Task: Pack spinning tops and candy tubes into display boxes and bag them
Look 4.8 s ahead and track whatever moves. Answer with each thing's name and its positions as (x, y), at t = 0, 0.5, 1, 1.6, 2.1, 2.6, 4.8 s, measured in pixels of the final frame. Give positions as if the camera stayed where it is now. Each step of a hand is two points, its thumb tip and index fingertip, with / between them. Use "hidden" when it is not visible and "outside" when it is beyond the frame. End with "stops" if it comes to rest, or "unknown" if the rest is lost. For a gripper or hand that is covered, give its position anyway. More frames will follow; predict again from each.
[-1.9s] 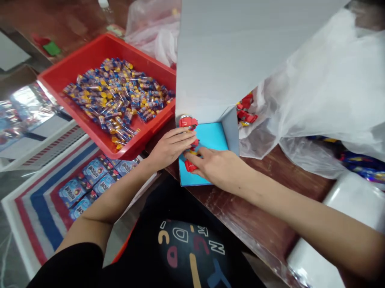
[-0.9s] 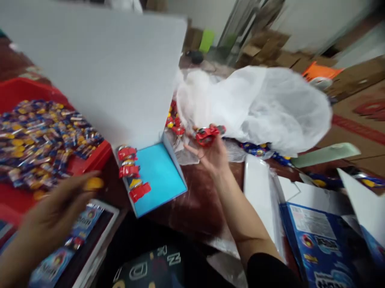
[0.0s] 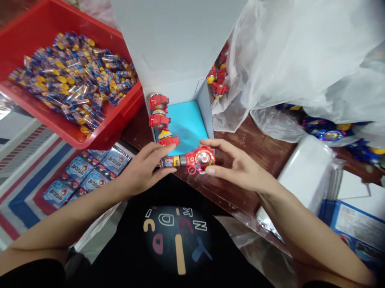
red spinning top toy: (200, 158) (203, 159) (236, 151) (180, 170) (174, 160) stops
red spinning top toy: hidden hidden hidden hidden (219, 82) (248, 94) (215, 151)
candy tube with yellow cap: (171, 162) (176, 163) (195, 151) hidden hidden hidden hidden
left hand: (173, 169)/(178, 152) (174, 170)/(179, 152) (174, 156)/(175, 136) (165, 122)/(165, 112) (94, 101)/(88, 97) unknown
right hand: (200, 169)/(195, 147) (205, 171)/(205, 145) (232, 167)/(245, 138) (187, 173)/(173, 168) (210, 89)/(216, 82) (233, 107)/(242, 82) unknown

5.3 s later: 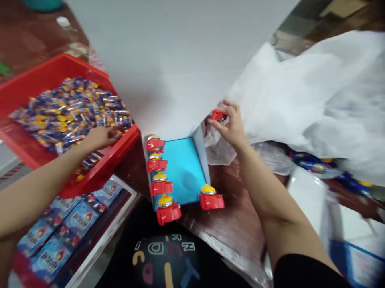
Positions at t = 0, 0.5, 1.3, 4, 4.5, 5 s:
red spinning top toy: (218, 116) (220, 190) (241, 167) (225, 170) stops
blue spinning top toy: hidden hidden hidden (246, 194) (246, 199) (276, 208)
candy tube with yellow cap: (113, 133) (180, 186) (197, 167) hidden hidden hidden
left hand: (115, 137)/(112, 138) (186, 197)/(187, 194) (183, 211)/(188, 185) (143, 146)/(143, 133) (132, 122)/(121, 123) (200, 171)/(206, 154)
right hand: (211, 122)/(217, 113) (205, 204)/(204, 186) (236, 191)/(235, 151) (268, 148)/(277, 134) (245, 209)/(255, 198) (269, 222)/(286, 212)

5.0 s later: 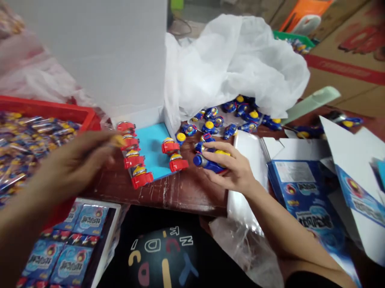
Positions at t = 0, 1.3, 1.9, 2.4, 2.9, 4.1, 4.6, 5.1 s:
blue spinning top toy: (212, 159) (166, 121) (158, 123) stops
blue spinning top toy: hidden hidden (181, 129) (178, 134) (173, 144) (176, 123) (164, 135) (166, 135)
candy tube with yellow cap: (115, 141) (155, 127) hidden hidden hidden hidden hidden hidden
candy tube with yellow cap: hidden hidden hidden (55, 154) (129, 152) (159, 134) hidden hidden
left hand: (124, 154)/(132, 140) (132, 132)/(136, 125) (184, 175)/(179, 148) (63, 144)/(54, 154) (127, 152)/(131, 147) (182, 166)/(176, 141) (179, 171)/(175, 151) (63, 164)/(58, 167)
right hand: (202, 170)/(200, 157) (167, 126)/(160, 113) (182, 132)/(181, 122) unknown

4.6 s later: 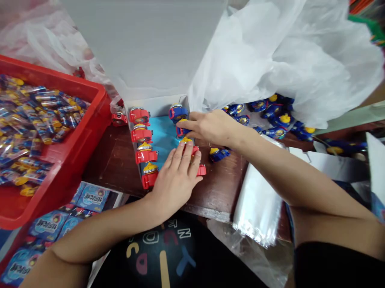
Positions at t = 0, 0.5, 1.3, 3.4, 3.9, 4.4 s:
blue spinning top toy: (220, 154) (218, 155) (162, 179) (163, 112) (156, 113) (156, 113)
candy tube with yellow cap: hidden (46, 147) (133, 179) hidden hidden hidden
left hand: (196, 175)/(195, 151) (65, 147)/(60, 148) (133, 188)/(144, 175) (162, 113)/(166, 108) unknown
right hand: (187, 133)/(179, 125) (220, 159)/(211, 152) (161, 193)/(155, 163) (176, 108)/(175, 111) (205, 123)/(211, 116) unknown

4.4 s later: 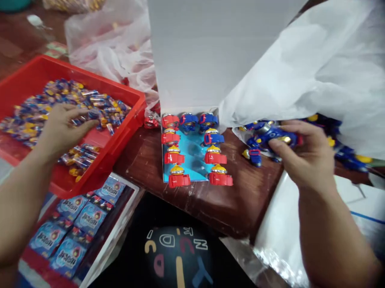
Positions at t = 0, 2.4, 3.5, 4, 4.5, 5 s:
blue spinning top toy: hidden (206, 126) (191, 134) stops
blue spinning top toy: (253, 156) hidden (256, 150) (253, 183) (227, 171) (230, 148)
candy tube with yellow cap: (86, 118) (195, 138) hidden hidden hidden hidden
candy tube with yellow cap: hidden hidden hidden (195, 181) (184, 166) (193, 152)
left hand: (105, 121)/(93, 122) (193, 185)/(188, 148) (97, 138)/(98, 139) (201, 189)/(208, 180) (186, 171)/(194, 153) (187, 176)/(190, 146)

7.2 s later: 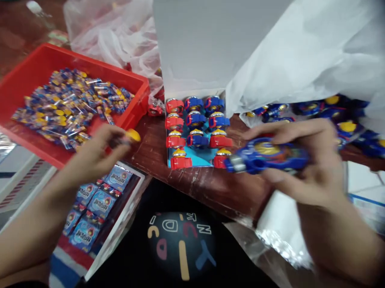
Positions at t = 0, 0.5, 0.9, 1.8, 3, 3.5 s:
blue spinning top toy: (268, 156) (221, 173) (218, 173) (232, 166) (200, 161) (200, 160)
candy tube with yellow cap: (125, 138) (185, 177) (183, 180) (192, 181) hidden hidden
left hand: (125, 147)/(124, 137) (185, 181)/(189, 167) (187, 188)/(186, 189) (192, 185)/(197, 169) (177, 172)/(169, 142) (141, 138)/(157, 117)
right hand: (248, 170)/(264, 143) (209, 183)/(216, 170) (229, 193)/(230, 185) (235, 198)/(245, 145) (202, 172)/(200, 146) (265, 136)/(236, 125)

